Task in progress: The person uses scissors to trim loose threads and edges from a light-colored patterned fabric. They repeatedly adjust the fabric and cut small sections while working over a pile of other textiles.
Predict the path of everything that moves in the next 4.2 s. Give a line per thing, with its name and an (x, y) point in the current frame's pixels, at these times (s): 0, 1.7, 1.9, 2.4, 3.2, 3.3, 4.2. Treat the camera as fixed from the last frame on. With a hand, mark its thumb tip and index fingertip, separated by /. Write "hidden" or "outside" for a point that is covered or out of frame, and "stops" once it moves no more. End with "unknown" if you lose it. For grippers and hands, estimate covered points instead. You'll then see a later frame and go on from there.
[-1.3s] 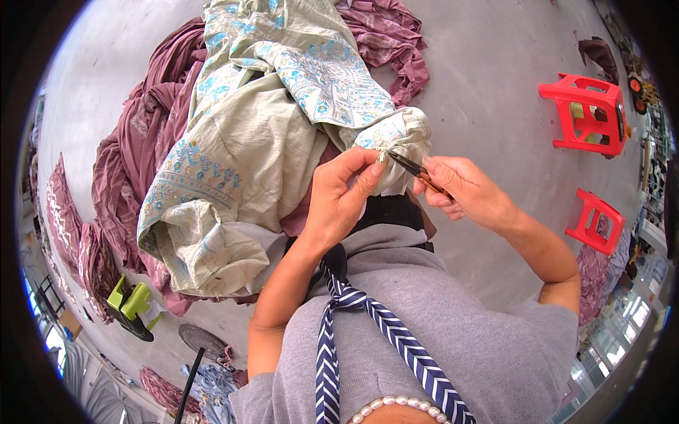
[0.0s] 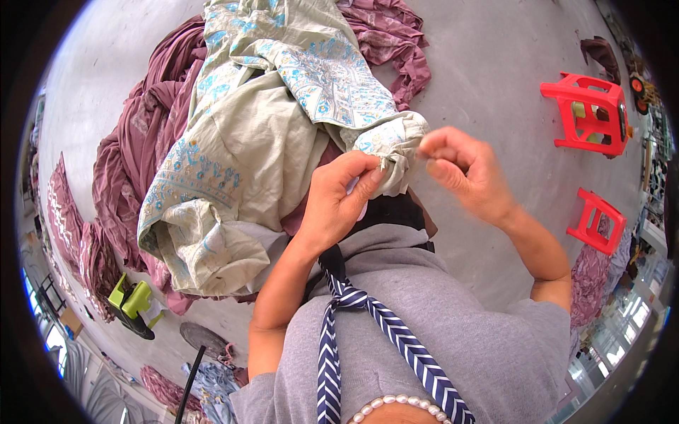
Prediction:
small thread snips with orange handle: hidden (421, 178) (421, 176) (418, 175) (414, 166) (424, 162) (431, 156)
left hand: (380, 177)/(377, 175) (390, 171)/(390, 169) (390, 173)/(388, 170) (388, 174)/(388, 171) (391, 176)/(387, 177) (389, 177)/(385, 178) (394, 172)/(394, 176)
right hand: (425, 161)/(425, 166) (432, 172)/(424, 202) (430, 167)/(427, 201) (425, 166)/(428, 199) (411, 173)/(416, 158) (416, 166)/(420, 156) (414, 163)/(418, 164)

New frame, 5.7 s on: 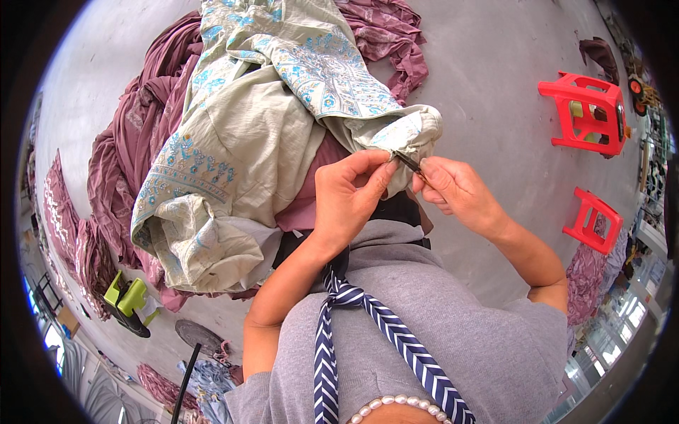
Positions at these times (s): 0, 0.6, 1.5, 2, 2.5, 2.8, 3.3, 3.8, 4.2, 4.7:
small thread snips with orange handle: (415, 167) (429, 153) (430, 158) (421, 178) (420, 171) (419, 170) (412, 163) (418, 160) (428, 151) (441, 145)
right hand: (425, 162)/(421, 194) (415, 163)/(421, 142) (415, 156)/(423, 159) (431, 169)/(424, 193) (427, 160)/(422, 189) (427, 161)/(423, 190) (415, 168)/(424, 178) (417, 164)/(417, 150) (412, 157)/(415, 155) (415, 161)/(417, 162)

